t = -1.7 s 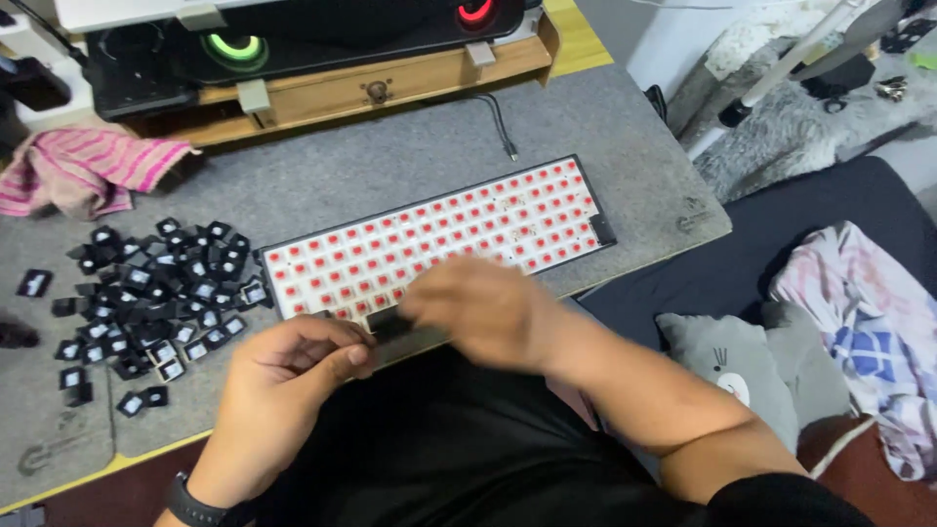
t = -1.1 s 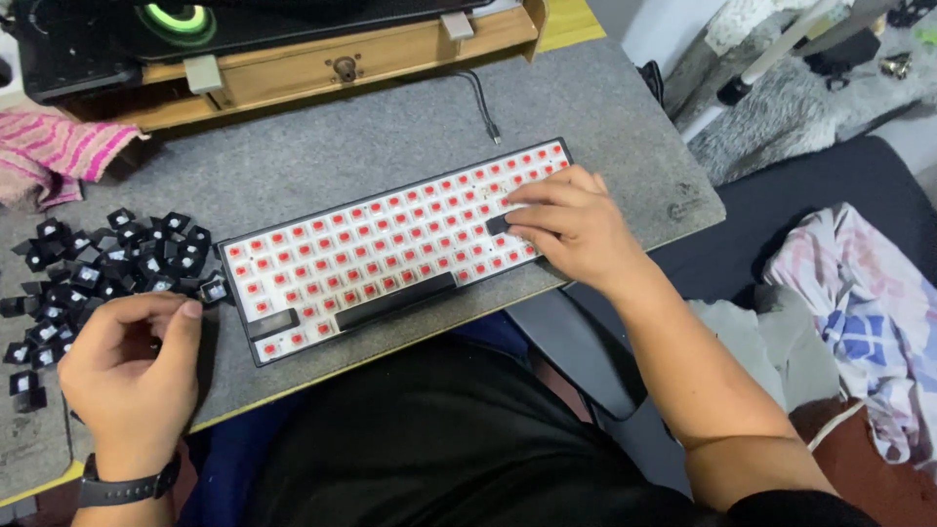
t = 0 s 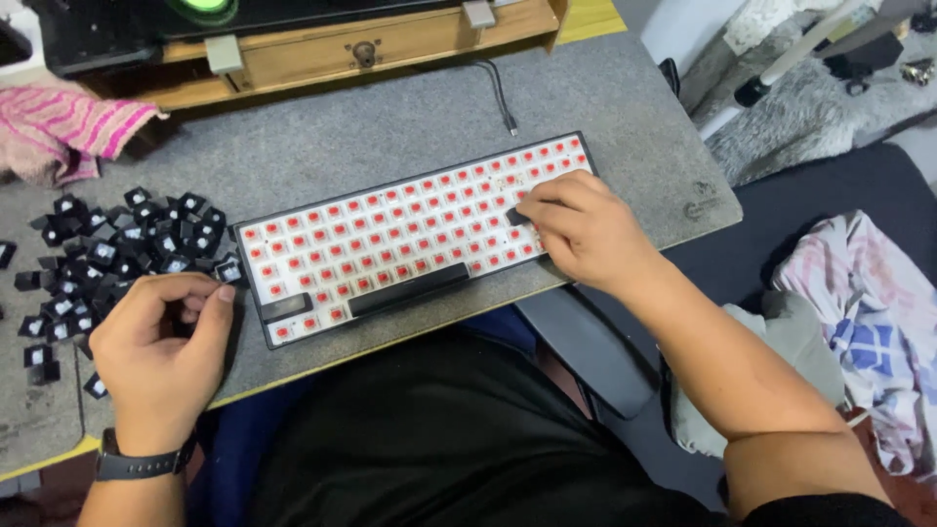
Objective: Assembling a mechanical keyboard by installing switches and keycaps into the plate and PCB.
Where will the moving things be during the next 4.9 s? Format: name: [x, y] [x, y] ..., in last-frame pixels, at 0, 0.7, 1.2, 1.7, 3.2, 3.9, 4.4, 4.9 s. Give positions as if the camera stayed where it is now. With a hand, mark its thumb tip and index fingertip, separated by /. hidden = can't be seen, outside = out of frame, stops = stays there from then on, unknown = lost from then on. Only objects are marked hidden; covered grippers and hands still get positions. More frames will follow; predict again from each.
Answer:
left hand: [218, 287]/[217, 297] [222, 288]/[222, 295] [223, 288]/[223, 296] [227, 290]/[229, 297] [379, 277]/[376, 287] [516, 211]/[503, 229] [502, 221]/[505, 212] [501, 216]/[499, 228]
right hand: [546, 212]/[519, 211] [525, 216]/[518, 214] [542, 215]/[517, 211] [550, 207]/[524, 209] [537, 213]/[526, 208] [549, 211]/[532, 219] [540, 205]/[529, 206] [537, 208]/[529, 211]

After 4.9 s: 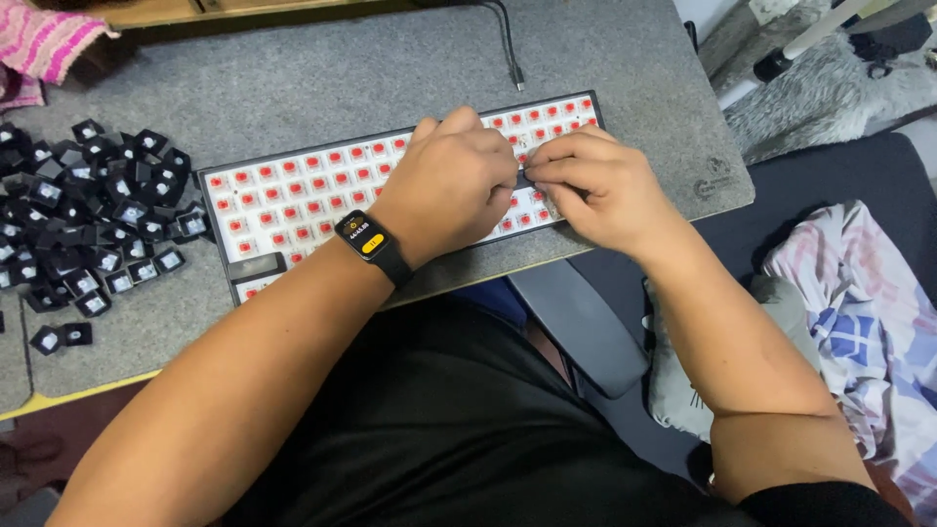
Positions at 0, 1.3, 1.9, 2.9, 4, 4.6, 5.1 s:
left hand: [501, 185]/[498, 198] [287, 214]/[280, 206] outside [46, 188]/[37, 143] outside [30, 296]/[9, 294] [33, 280]/[11, 256]
right hand: [541, 179]/[532, 182] [541, 211]/[528, 181] [533, 199]/[531, 165] [531, 193]/[528, 168] [535, 187]/[530, 170] [527, 186]/[526, 172] [561, 196]/[540, 186]

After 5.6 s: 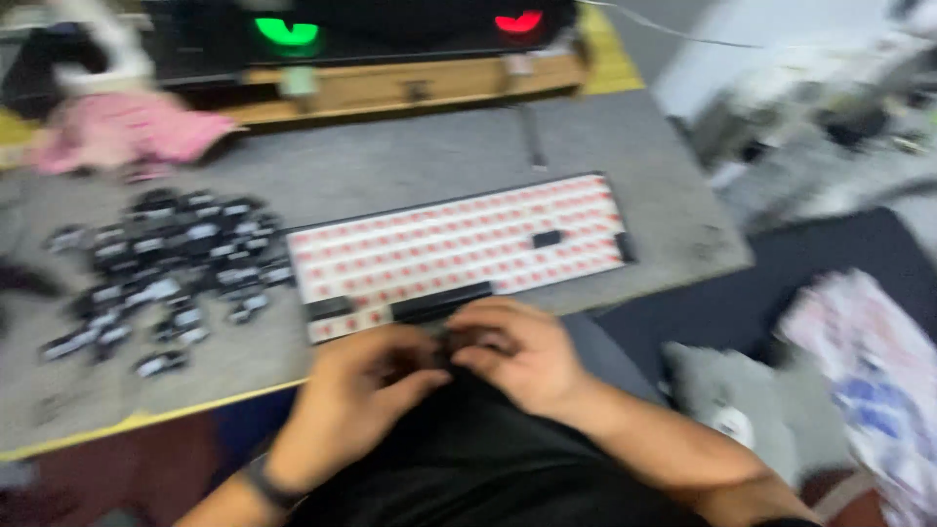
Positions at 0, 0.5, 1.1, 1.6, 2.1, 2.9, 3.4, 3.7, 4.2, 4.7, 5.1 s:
long black numpad keycap: [444, 348] [439, 354] [431, 352] [437, 350] [437, 350] [433, 344] [432, 344] [437, 346] [522, 359] hidden hidden
left hand: [442, 380]/[435, 353] [445, 385]/[440, 333] [437, 379]/[430, 325] [422, 370]/[431, 326] [433, 370]/[435, 329] [440, 370]/[435, 316] [433, 372]/[436, 331] [436, 373]/[439, 330] [522, 378]/[544, 334] [605, 288]/[628, 275] [600, 296]/[615, 283]
right hand: [459, 356]/[454, 324] [439, 342]/[436, 335] [443, 349]/[427, 331] [438, 372]/[429, 326] [439, 367]/[433, 330] [435, 361]/[430, 325] [609, 248]/[620, 230] [613, 243]/[628, 254] [613, 247]/[625, 234] [611, 243]/[602, 226] [611, 242]/[610, 230]

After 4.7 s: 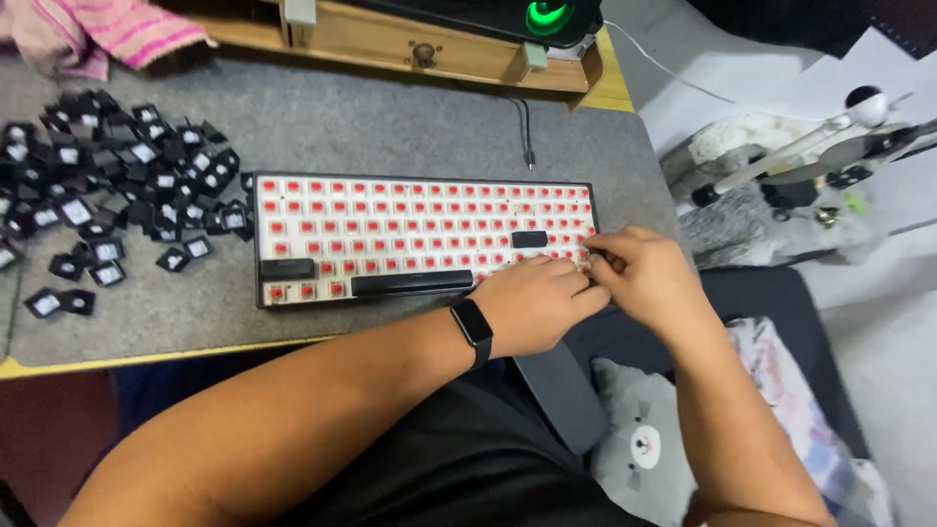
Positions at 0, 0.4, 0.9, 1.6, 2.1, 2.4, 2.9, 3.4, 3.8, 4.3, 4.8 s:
long black numpad keycap: [597, 252] [594, 247] [598, 248] [599, 246] [601, 248] [601, 249] [639, 212] [617, 213] [597, 224] stops
right hand: [590, 256]/[583, 237] [589, 254]/[589, 243] [587, 253]/[591, 240] [587, 254]/[591, 241] [597, 269]/[592, 238] [598, 267]/[590, 238] [634, 224]/[620, 227] [607, 232]/[616, 202] [588, 241]/[593, 205] stops

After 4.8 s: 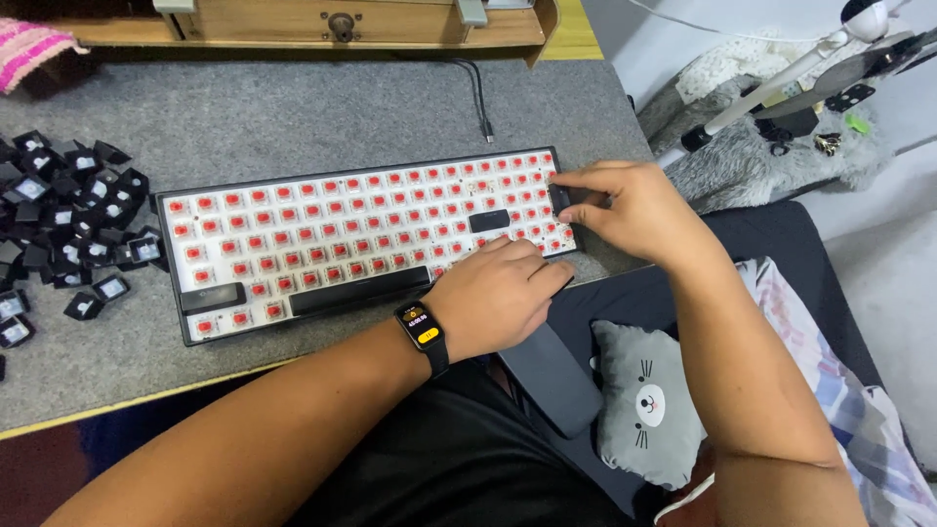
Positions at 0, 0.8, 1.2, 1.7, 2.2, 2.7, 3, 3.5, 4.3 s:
long black numpad keycap: [565, 280] [567, 271] [563, 279] [562, 266] [564, 265] [574, 230] stops
left hand: [548, 297]/[567, 270] [564, 293]/[565, 249] [561, 295]/[563, 251] [558, 289]/[562, 245] [558, 284]/[562, 242] [559, 274]/[564, 237] [531, 255]/[563, 238] [533, 263]/[551, 244] [547, 245]/[570, 226]
right hand: [560, 218]/[555, 180] [557, 211]/[551, 179] [558, 211]/[554, 186] [579, 215]/[557, 202] [587, 221]/[565, 202] [573, 248]/[577, 222] [571, 234]/[574, 215] [563, 232]/[575, 224] [570, 248]/[570, 237]

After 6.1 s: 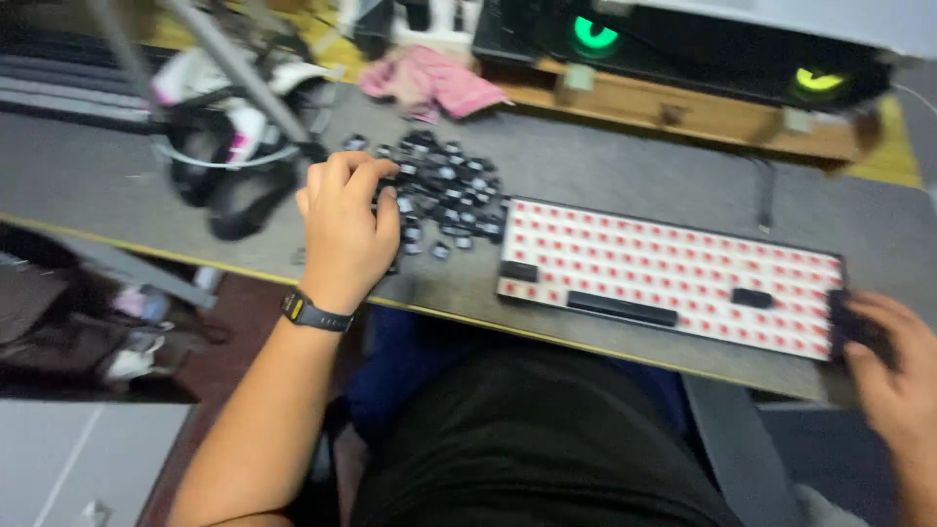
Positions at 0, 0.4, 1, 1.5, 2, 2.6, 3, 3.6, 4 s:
small black keycap: hidden hidden hidden [498, 256] [551, 323] [664, 200] [637, 197] [642, 191] [642, 191]
left hand: [386, 197]/[397, 171] [399, 210]/[411, 196] [460, 226]/[456, 213] [506, 266]/[503, 246] [544, 339]/[557, 293] [466, 257]/[487, 245] [429, 248]/[429, 232] [529, 296]/[526, 268] [539, 302]/[545, 264]

